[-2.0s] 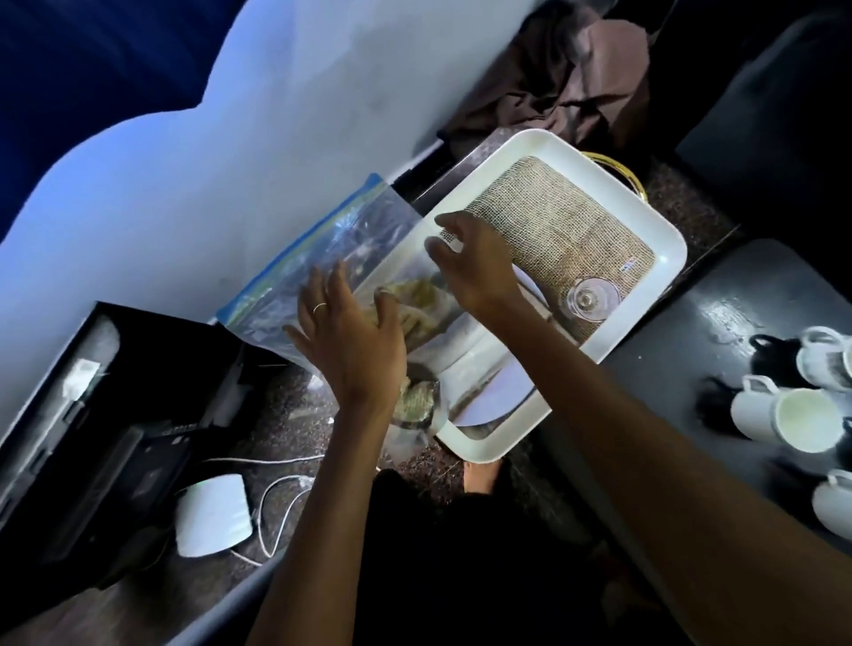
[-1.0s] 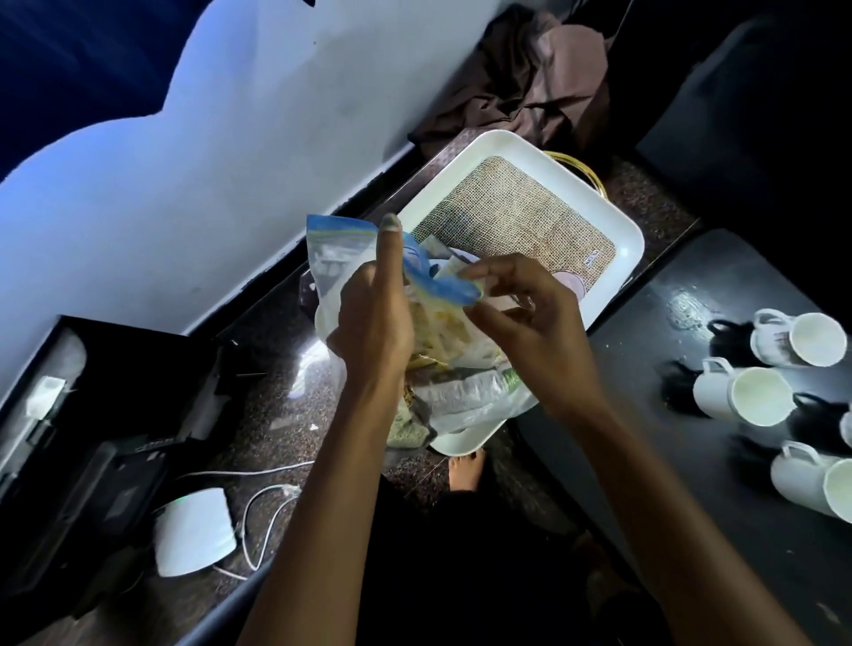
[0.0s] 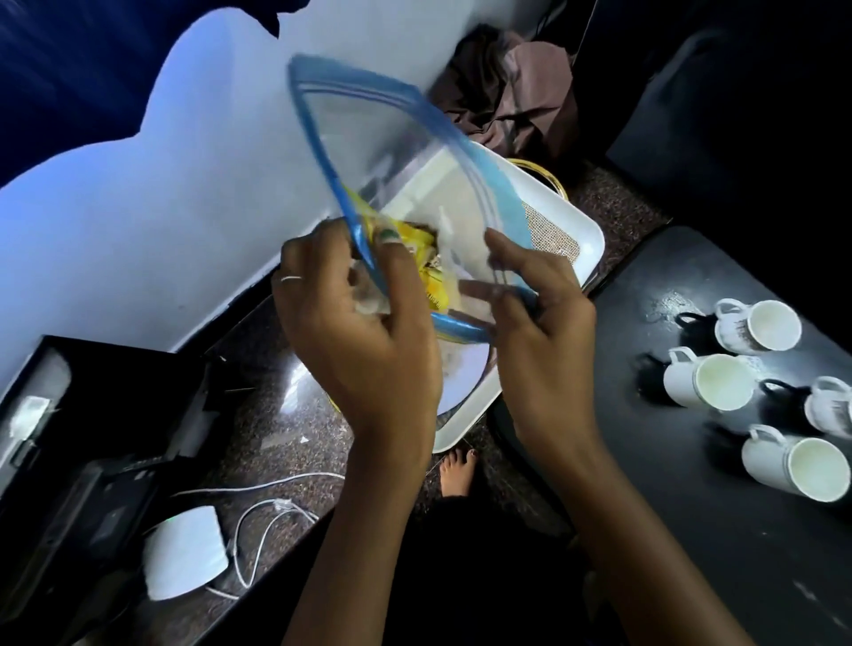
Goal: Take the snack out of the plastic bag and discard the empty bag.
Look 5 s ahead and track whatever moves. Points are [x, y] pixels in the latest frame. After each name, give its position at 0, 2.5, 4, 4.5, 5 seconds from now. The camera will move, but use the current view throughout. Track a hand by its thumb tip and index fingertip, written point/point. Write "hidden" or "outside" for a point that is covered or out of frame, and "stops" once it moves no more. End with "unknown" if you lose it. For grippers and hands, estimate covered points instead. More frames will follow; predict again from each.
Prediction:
clear zip bag with blue seal: [406, 220] [492, 307] hidden [411, 327] [407, 323]
yellow soya chunks packet: [413, 260] [551, 312] [552, 263] stops
green snack mix packet: hidden [443, 355] hidden [404, 378] [406, 374]
maroon and pale green mixture packet: hidden [412, 285] hidden [350, 316] [432, 279]
left hand: [370, 235]/[379, 241] [413, 315]/[416, 314] unknown
right hand: [497, 289]/[482, 228] [564, 295]/[550, 291] unknown

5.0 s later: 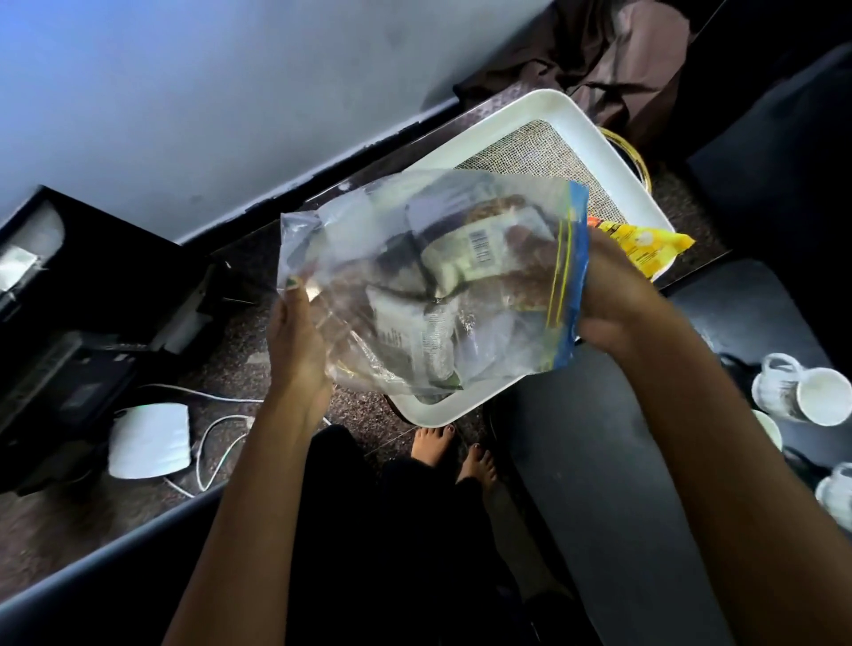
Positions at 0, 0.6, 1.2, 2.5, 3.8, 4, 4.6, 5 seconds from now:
clear zip bag with blue seal: [433, 282] [409, 262] [406, 254] [340, 277] [459, 228] hidden hidden hidden
green snack mix packet: [415, 336] [405, 315] [410, 314] [505, 215] hidden hidden hidden hidden
maroon and pale green mixture packet: [482, 240] [578, 163] [600, 173] stops
left hand: [292, 279]/[315, 275] [277, 292]/[302, 288] [330, 283]/[331, 282] [258, 321]/[273, 318] [491, 245]/[542, 246] unknown
right hand: [509, 244]/[501, 231] [590, 176]/[621, 151] [508, 254]/[492, 237] [517, 211]/[514, 216] [553, 208]/[510, 215] unknown

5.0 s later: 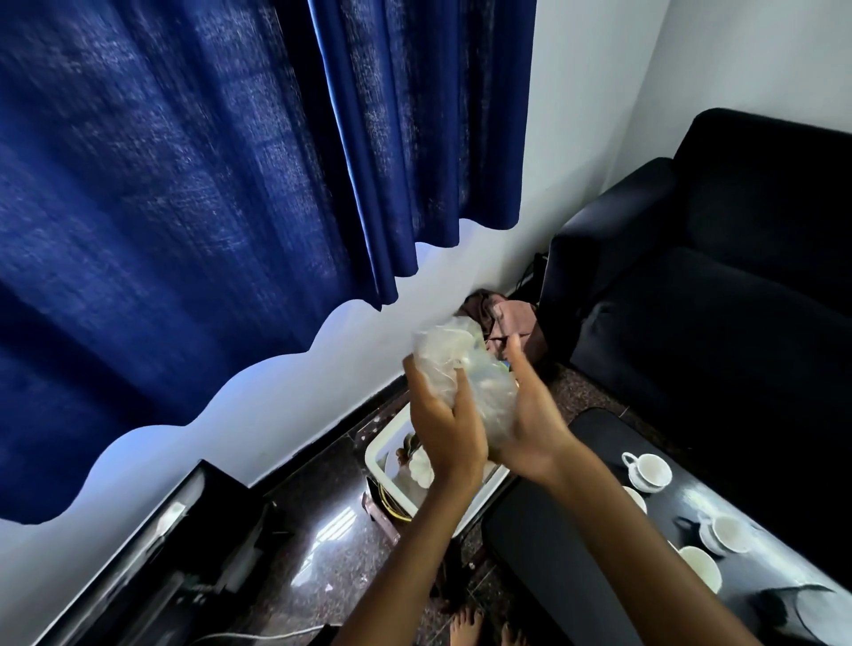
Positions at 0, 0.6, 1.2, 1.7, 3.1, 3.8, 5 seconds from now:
clear zip bag with blue seal: [469, 376] [486, 396] [490, 393] [684, 422] outside outside outside
left hand: [457, 363]/[420, 336] [455, 355]/[454, 345] [489, 368]/[504, 368] [628, 387]/[650, 411] outside outside outside/[790, 628]
right hand: [505, 338]/[440, 365] [484, 338]/[488, 349] [506, 346]/[496, 348] [682, 414]/[641, 416] outside outside outside

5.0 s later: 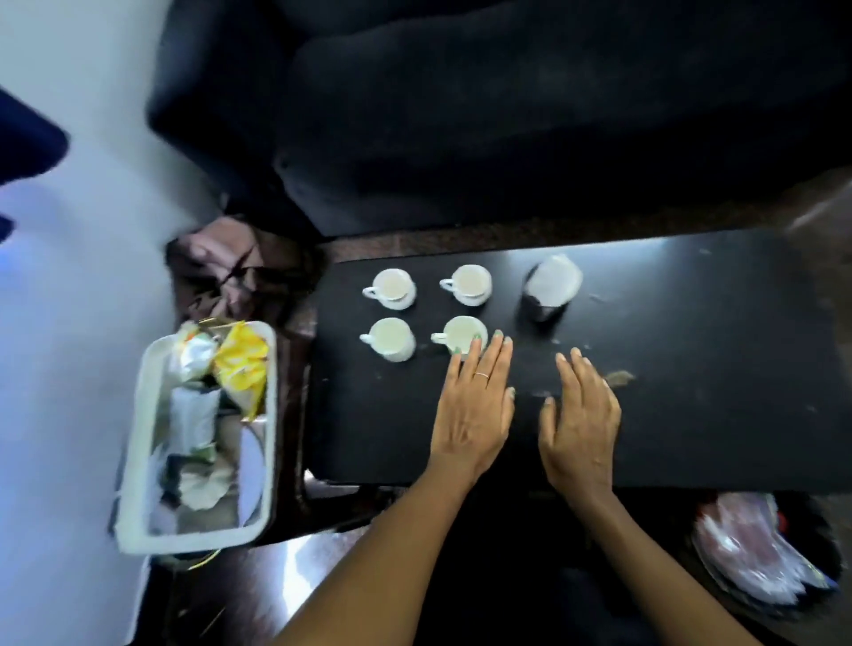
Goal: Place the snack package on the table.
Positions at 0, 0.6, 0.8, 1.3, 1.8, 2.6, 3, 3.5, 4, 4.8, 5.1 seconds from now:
yellow soya chunks packet: [241, 366] [241, 366] [241, 366] [241, 366] [195, 385] [216, 415] [220, 417] [228, 413] [230, 390] [318, 405] [375, 428]
left hand: [508, 386]/[503, 336] [252, 427]/[224, 398] [253, 414]/[224, 393] [265, 393]/[234, 375] [201, 398]/[189, 394] [162, 422]/[197, 407] [187, 416]/[202, 417] [191, 419]/[218, 413] [179, 421]/[201, 404] [266, 408]/[292, 395] [349, 419]/[348, 409]
right hand: [551, 401]/[561, 359] [279, 413]/[268, 377] [268, 396]/[255, 363] [261, 367]/[255, 360] [197, 388]/[189, 377] [206, 409]/[218, 388] [200, 400]/[214, 388] [216, 391]/[226, 380] [246, 395]/[252, 379] [321, 406]/[331, 401] [375, 431]/[378, 428]

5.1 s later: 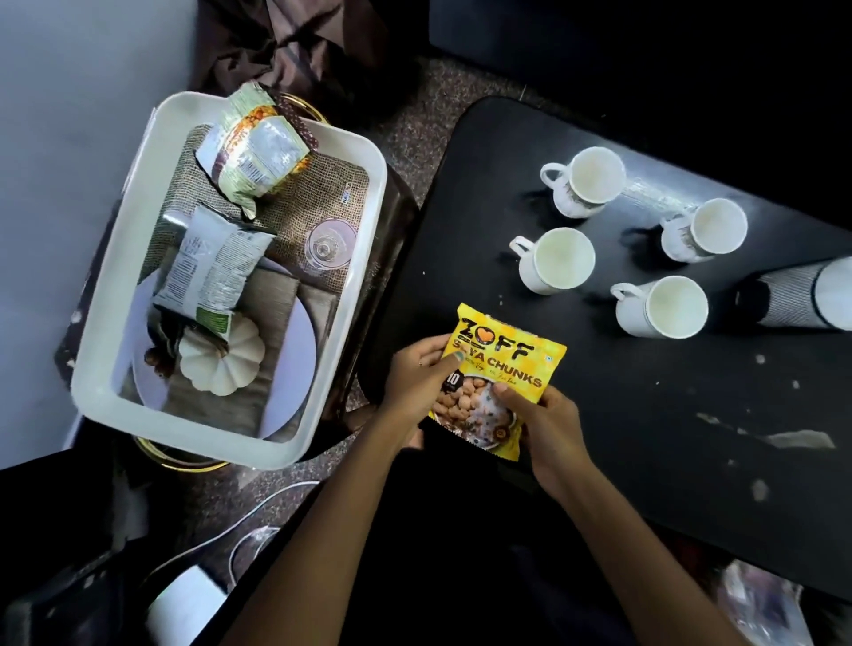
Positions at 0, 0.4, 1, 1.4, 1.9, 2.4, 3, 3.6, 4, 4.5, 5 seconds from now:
yellow soya chunks packet: [493, 381] [513, 375] [512, 361] [519, 350] [505, 365] stops
green snack mix packet: [213, 266] [213, 266] [213, 266] [213, 266] [213, 266] [213, 266] [224, 254] [326, 260] [441, 311] [551, 323] [623, 394]
left hand: [464, 355]/[455, 334] [491, 374]/[484, 331] [496, 389]/[501, 344] [500, 377]/[510, 330] [459, 357]/[467, 312] [254, 290]/[225, 246] [216, 292]/[162, 250] [314, 289]/[340, 273] [434, 285]/[430, 269] [534, 316]/[521, 306] [650, 371]/[640, 361]
right hand: [494, 388]/[494, 381] [533, 393]/[561, 361] [510, 392]/[525, 349] [512, 380]/[529, 340] [483, 362]/[487, 317] [280, 305]/[273, 265] [251, 310]/[233, 279] [346, 290]/[343, 287] [467, 340]/[460, 324] [588, 358]/[579, 337] [658, 372]/[664, 339]

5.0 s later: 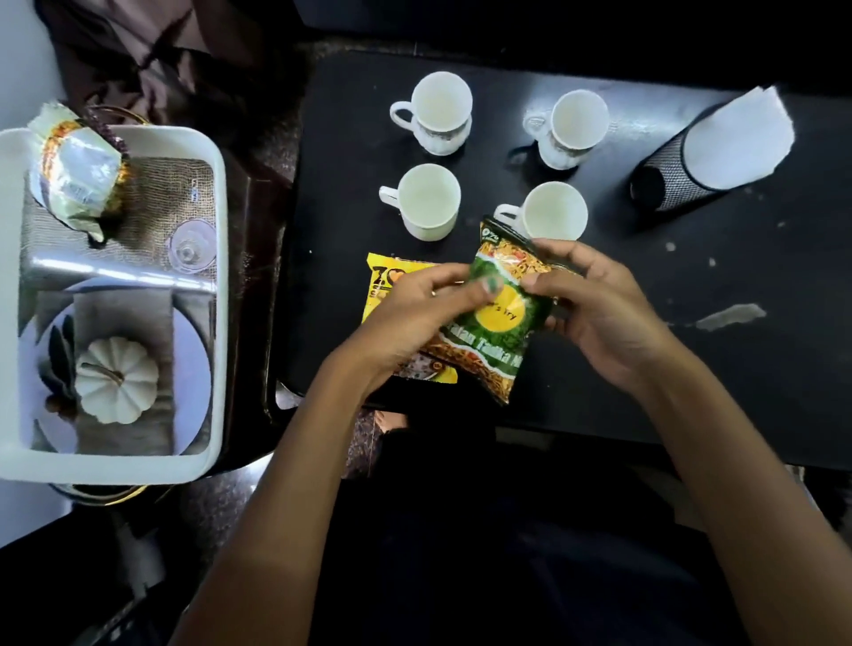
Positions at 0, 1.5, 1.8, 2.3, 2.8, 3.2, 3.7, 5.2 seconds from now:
green snack mix packet: [495, 312] [525, 326] stops
maroon and pale green mixture packet: [77, 169] [77, 169] [77, 169] [77, 169] [77, 169] [77, 160] [92, 197] [536, 247]
left hand: [498, 279]/[501, 273] [518, 358]/[521, 309] [521, 357]/[522, 303] [409, 309]/[404, 270] [120, 263]/[64, 226] [112, 251]/[52, 205] [117, 229]/[53, 195] [508, 259]/[467, 177]
right hand: [517, 279]/[520, 245] [529, 359]/[529, 320] [539, 352]/[545, 315] [412, 303]/[403, 253] [130, 214]/[133, 162] [87, 159]/[107, 147] [58, 202]/[72, 192] [541, 259]/[555, 226]

